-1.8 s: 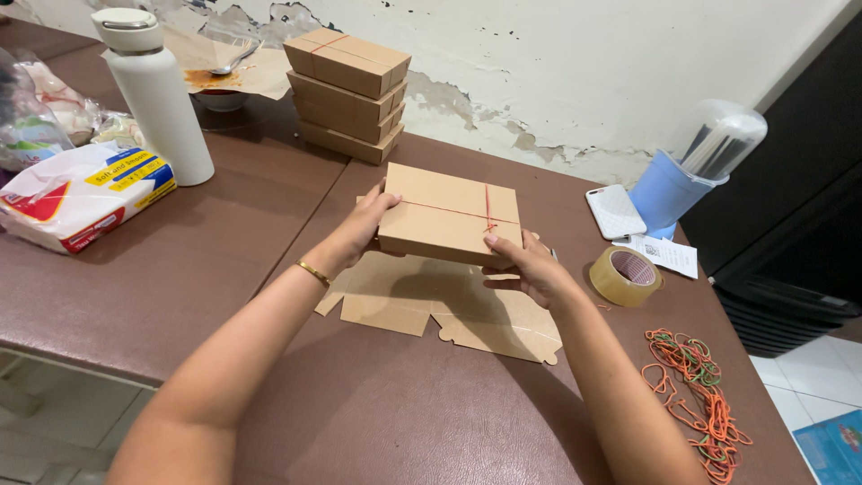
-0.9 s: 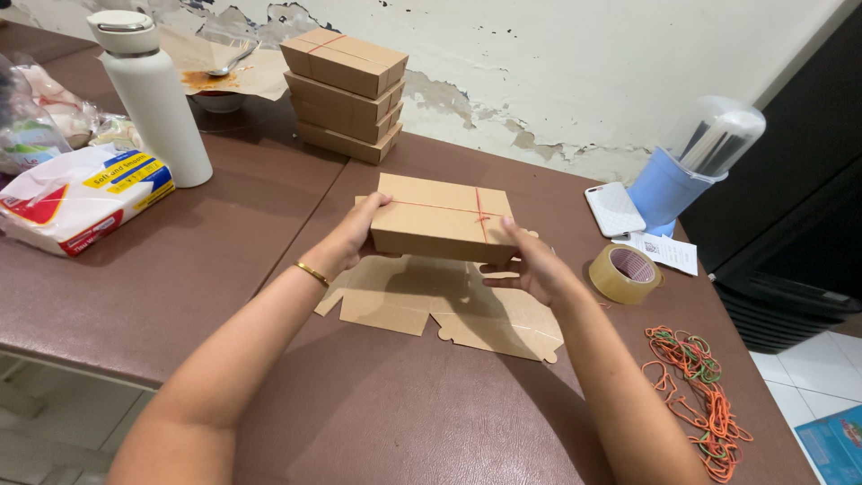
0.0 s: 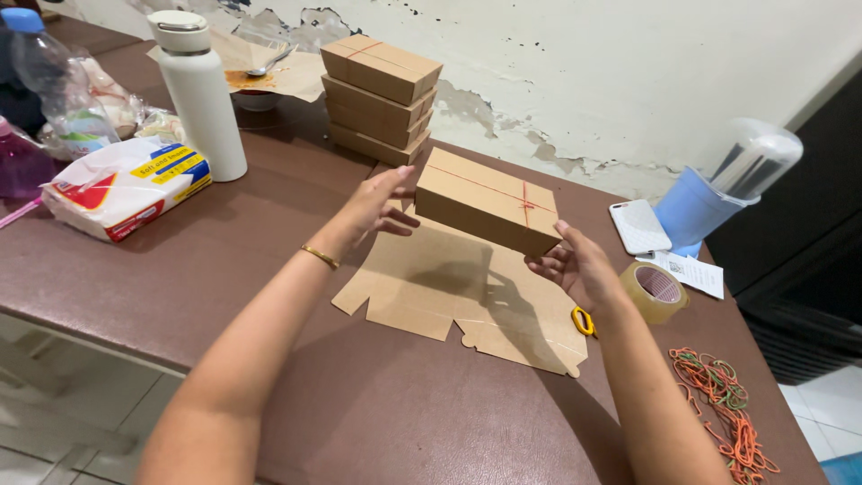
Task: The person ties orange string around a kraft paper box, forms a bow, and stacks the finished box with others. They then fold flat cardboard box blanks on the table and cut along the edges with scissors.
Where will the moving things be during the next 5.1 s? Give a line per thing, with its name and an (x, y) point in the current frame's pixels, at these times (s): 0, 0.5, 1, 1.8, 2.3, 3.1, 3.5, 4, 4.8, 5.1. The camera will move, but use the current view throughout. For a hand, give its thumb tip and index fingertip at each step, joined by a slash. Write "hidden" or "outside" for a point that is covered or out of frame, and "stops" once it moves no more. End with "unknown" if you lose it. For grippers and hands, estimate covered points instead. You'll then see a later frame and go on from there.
kraft paper box tied with orange string: (486, 202) (468, 138) outside (379, 20) (382, 33) (382, 33) (382, 33) (382, 33) hidden hidden
yellow-handled scissors: (582, 318) (582, 318) (582, 318) (582, 318) (582, 318) (582, 318) (582, 318) (582, 318) (590, 281) (598, 287)
left hand: (403, 173)/(413, 173) (372, 156)/(373, 144) (302, 175)/(301, 136) (318, 191)/(313, 140) (318, 200)/(313, 150) (430, 227)/(433, 172) (540, 300)/(541, 255) (533, 326)/(537, 286) (533, 330)/(539, 292) (532, 331)/(537, 294)
right hand: (563, 225)/(546, 236) (543, 174)/(539, 181) (487, 19)/(483, 39) (428, 23)/(435, 42) (460, 27)/(454, 51) (573, 263)/(570, 246) (594, 281)/(595, 282) (597, 301)/(593, 286) (566, 314)/(599, 304) (582, 318)/(588, 298)

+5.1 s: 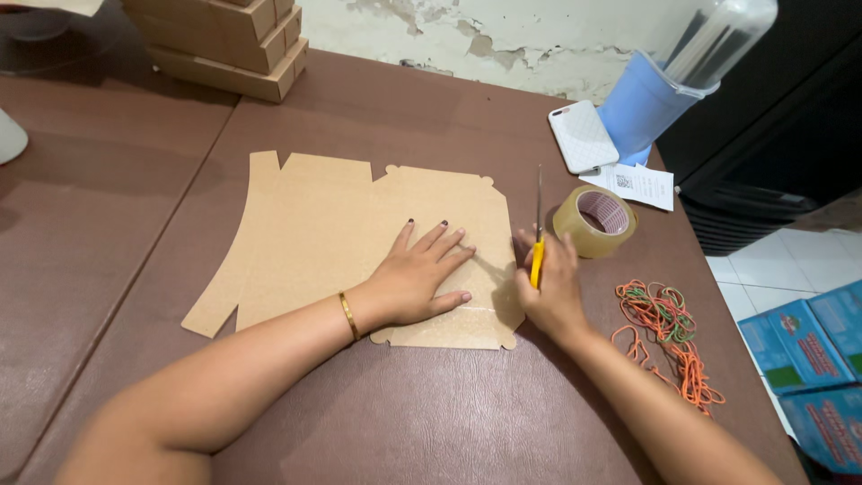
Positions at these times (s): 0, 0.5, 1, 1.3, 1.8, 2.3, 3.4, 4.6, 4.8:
yellow-handled scissors: (539, 242) (544, 237) (558, 234) (560, 235) (565, 228) (570, 227) (550, 226) (520, 211) (491, 192)
left hand: (465, 299)/(470, 249) (464, 300)/(470, 248) (467, 338)/(480, 264) (469, 355)/(478, 281) (473, 336)/(471, 306) (466, 330)/(459, 317) (463, 315)/(469, 249) (458, 275)/(455, 225) (460, 278)/(458, 224)
right hand: (524, 270)/(530, 245) (522, 265)/(526, 266) (539, 250)/(537, 251) (541, 248)/(538, 248) (546, 238)/(532, 240) (546, 239)/(536, 248) (540, 244)/(530, 241) (525, 223)/(534, 233) (501, 209)/(516, 198)

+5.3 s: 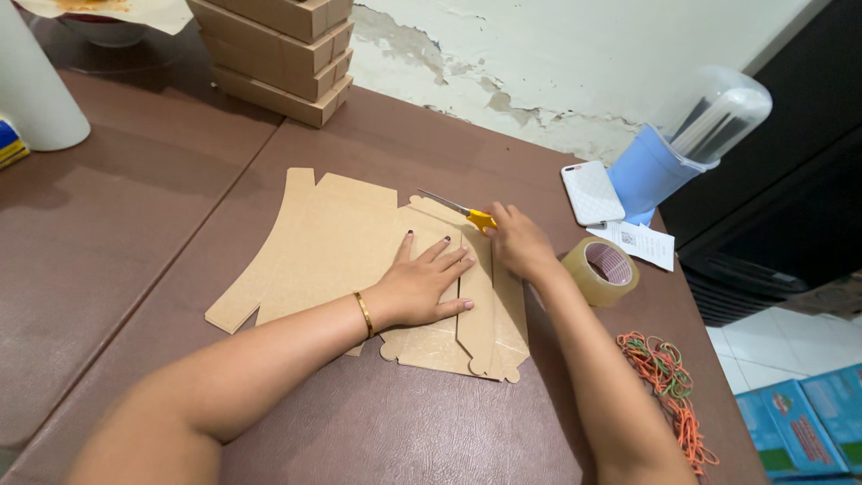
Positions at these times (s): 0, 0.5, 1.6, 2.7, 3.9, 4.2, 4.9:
yellow-handled scissors: (473, 216) (470, 213) (475, 221) (471, 226) (475, 236) (473, 248) (477, 249)
flat die-cut cardboard box blank: (382, 268) (378, 259) (382, 270) (381, 273) (369, 285) stops
left hand: (468, 306)/(470, 257) (469, 298)/(473, 242) (466, 222)/(449, 222) (474, 264)/(445, 233) (471, 285)/(451, 236) (474, 270)/(453, 240) (474, 249)/(444, 252)
right hand: (493, 229)/(488, 212) (492, 230)/(490, 210) (499, 236)/(490, 218) (507, 233)/(513, 231) (503, 250)/(502, 214) (493, 258)/(495, 241) (489, 258)/(493, 241)

